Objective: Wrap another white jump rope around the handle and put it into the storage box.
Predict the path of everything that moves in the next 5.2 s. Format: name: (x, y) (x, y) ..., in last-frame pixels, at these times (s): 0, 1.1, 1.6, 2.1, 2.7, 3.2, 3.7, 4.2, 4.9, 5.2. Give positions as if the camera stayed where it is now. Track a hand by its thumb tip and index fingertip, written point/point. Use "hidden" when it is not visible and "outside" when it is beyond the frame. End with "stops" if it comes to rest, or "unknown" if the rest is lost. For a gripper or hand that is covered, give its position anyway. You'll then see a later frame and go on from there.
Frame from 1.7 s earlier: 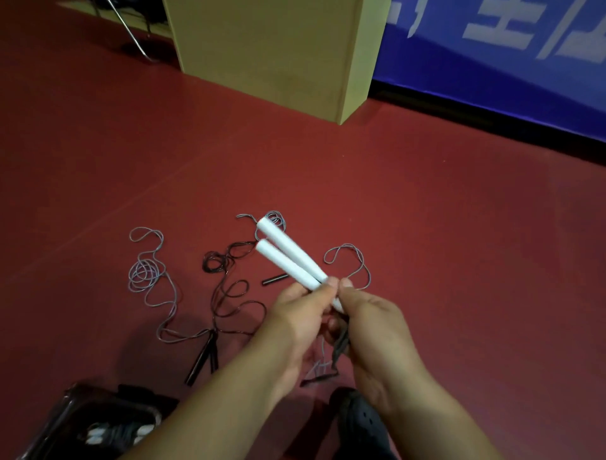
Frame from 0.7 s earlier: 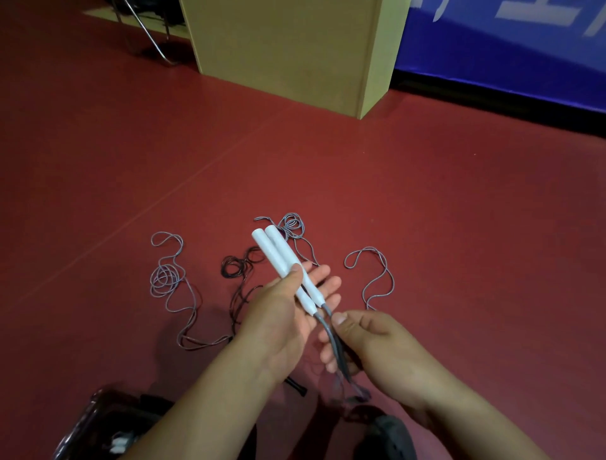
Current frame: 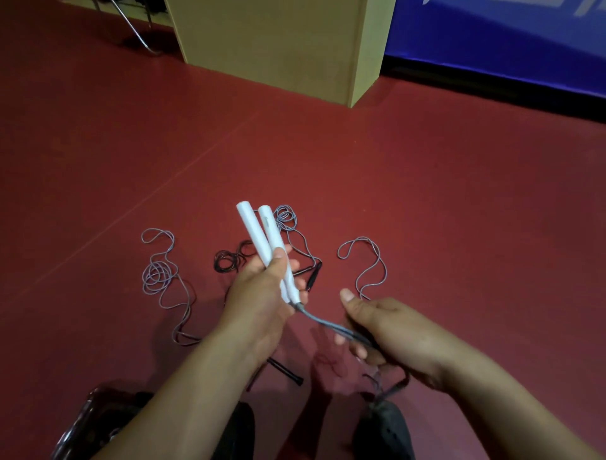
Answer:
gray jump rope with white handles: (273, 252) (350, 300) (367, 347) (362, 324) (311, 259) (323, 298) (362, 336) (347, 280) (306, 258) (305, 266)
left hand: (280, 247)/(293, 244) (355, 304)/(366, 312) (371, 362)/(376, 377) (361, 350)/(367, 348) (310, 278)/(313, 282) (317, 317)/(321, 313) (349, 369)/(333, 354) (349, 308)/(357, 283) (306, 275)/(314, 271) (305, 282)/(308, 276)
right hand: (337, 289)/(345, 351) (385, 264)/(395, 285) (376, 280)/(384, 280) (398, 305)/(385, 294) (368, 294)/(388, 314) (358, 299)/(346, 305) (373, 291)/(377, 287) (376, 272)/(378, 296) (364, 294)/(366, 296) (362, 293)/(371, 303)

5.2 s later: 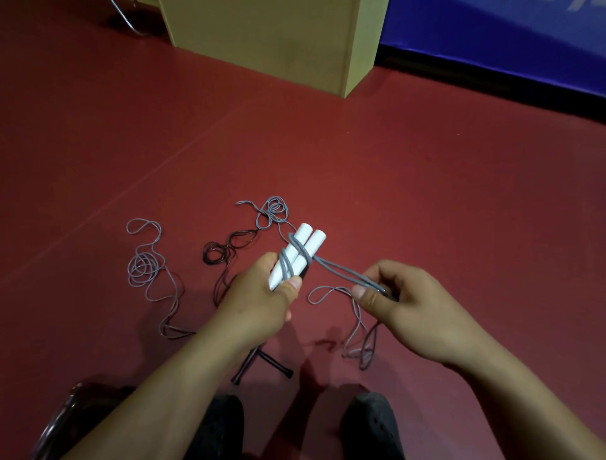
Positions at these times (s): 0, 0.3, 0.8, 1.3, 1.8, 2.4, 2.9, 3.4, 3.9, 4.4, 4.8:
gray jump rope with white handles: (294, 259) (309, 281) (349, 334) (376, 319) (333, 253) (314, 259) (303, 253) (316, 305) (363, 345) (363, 279) (315, 245)
left hand: (295, 276)/(298, 270) (307, 300)/(313, 293) (344, 354)/(338, 353) (365, 353)/(372, 335) (333, 273)/(342, 282) (309, 279)/(311, 288) (294, 271)/(297, 271) (304, 320)/(293, 323) (342, 364)/(340, 360) (347, 305)/(359, 309) (310, 263)/(319, 275)
right hand: (353, 288)/(363, 298) (351, 280)/(344, 290) (358, 281)/(361, 281) (358, 278)/(374, 279) (341, 277)/(345, 305) (335, 296)/(341, 309) (330, 295)/(346, 321) (343, 283)/(347, 298) (358, 289)/(366, 279) (362, 290)/(360, 298) (346, 290)/(347, 288)

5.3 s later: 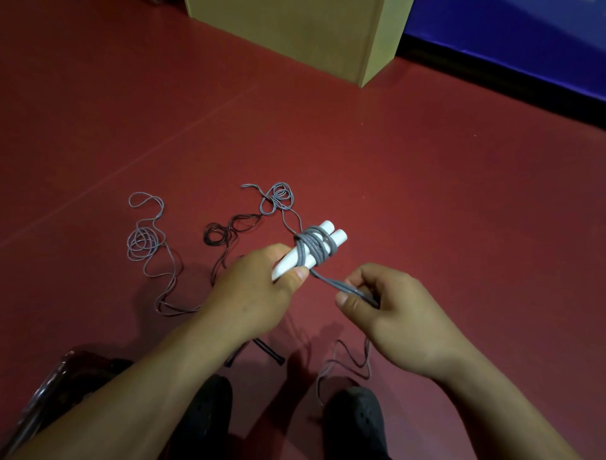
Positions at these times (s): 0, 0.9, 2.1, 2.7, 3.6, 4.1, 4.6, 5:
gray jump rope with white handles: (309, 249) (362, 332) (302, 233) (312, 309) (360, 267) (317, 234) (294, 234) (302, 251)
left hand: (302, 265)/(298, 273) (348, 346)/(325, 351) (298, 245)/(290, 265) (300, 319)/(280, 323) (331, 301)/(337, 299) (303, 257)/(316, 260) (288, 249)/(281, 276) (292, 269)/(276, 287)
right hand: (338, 294)/(352, 303) (363, 294)/(367, 274) (335, 284)/(356, 309) (344, 291)/(341, 294) (358, 285)/(370, 299) (346, 282)/(350, 288) (341, 274)/(360, 305) (346, 266)/(369, 297)

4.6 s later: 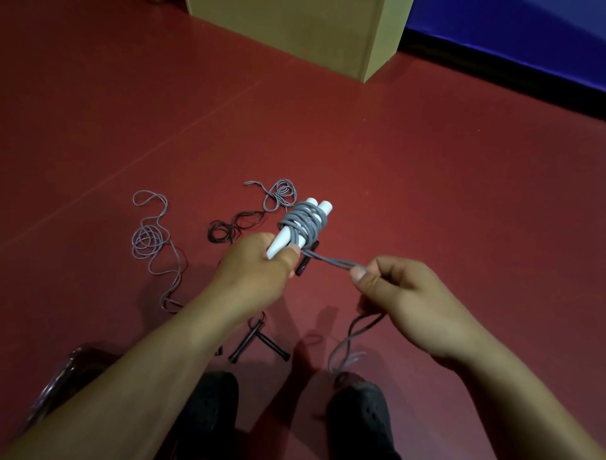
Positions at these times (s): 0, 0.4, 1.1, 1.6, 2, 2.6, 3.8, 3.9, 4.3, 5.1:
gray jump rope with white handles: (300, 227) (309, 244) (369, 339) (398, 324) (366, 228) (323, 236) (355, 330) (362, 329) (392, 325) (340, 230)
left hand: (295, 242)/(288, 270) (298, 262)/(282, 280) (347, 353)/(334, 352) (352, 345)/(331, 345) (336, 259)/(344, 275) (316, 252)/(299, 265) (333, 337)/(329, 329) (336, 335)/(333, 329) (352, 336)/(339, 336) (324, 248)/(326, 252)
right hand: (348, 266)/(367, 297) (354, 257)/(378, 288) (364, 261)/(369, 279) (389, 261)/(394, 271) (364, 258)/(361, 279) (333, 283)/(345, 300) (348, 283)/(368, 284) (354, 279)/(385, 289) (381, 261)/(385, 267) (343, 280)/(353, 289)

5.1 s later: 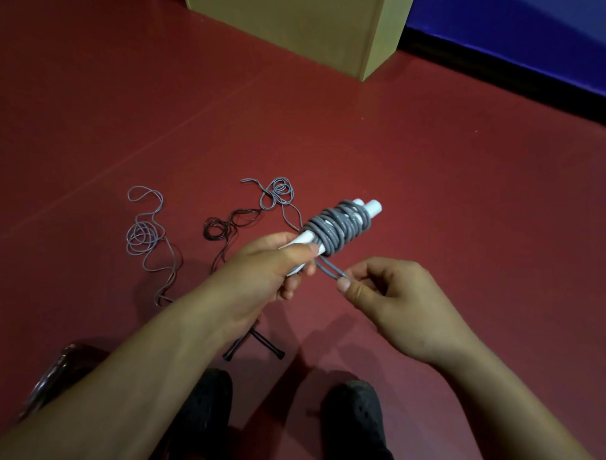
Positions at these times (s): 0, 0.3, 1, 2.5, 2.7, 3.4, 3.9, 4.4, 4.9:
gray jump rope with white handles: (334, 230) (324, 242) (295, 251) (389, 272) (369, 229) (319, 261) (306, 276) (343, 322) (387, 322)
left hand: (318, 249)/(321, 252) (314, 255)/(301, 277) (285, 257)/(270, 259) (329, 284)/(336, 282) (327, 256)/(332, 250) (303, 264)/(294, 275) (290, 275)/(281, 276) (330, 296)/(319, 310) (331, 281)/(328, 294)
right hand: (337, 281)/(347, 290) (336, 280)/(348, 295) (351, 291)/(360, 308) (368, 276)/(378, 270) (345, 267)/(358, 292) (321, 302)/(340, 315) (336, 294)/(343, 309) (347, 276)/(349, 273) (365, 272)/(356, 272)

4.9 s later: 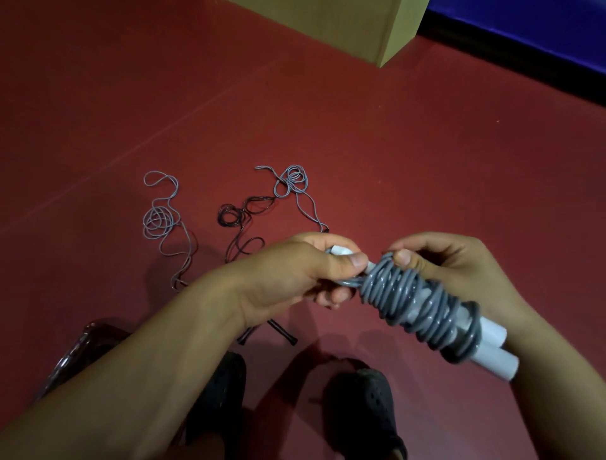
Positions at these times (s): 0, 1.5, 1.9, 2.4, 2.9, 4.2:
gray jump rope with white handles: (420, 308) (341, 244) (361, 291) (367, 290) (325, 274) (330, 254)
left hand: (365, 266)/(362, 279) (326, 236)/(322, 241) (347, 274)/(346, 272) (365, 241)/(359, 246) (349, 209)/(357, 210) (342, 238)/(336, 251)
right hand: (397, 258)/(386, 259) (348, 261)/(350, 260) (358, 251)/(360, 254) (382, 213)/(381, 233) (370, 202)/(359, 211) (357, 225)/(355, 215)

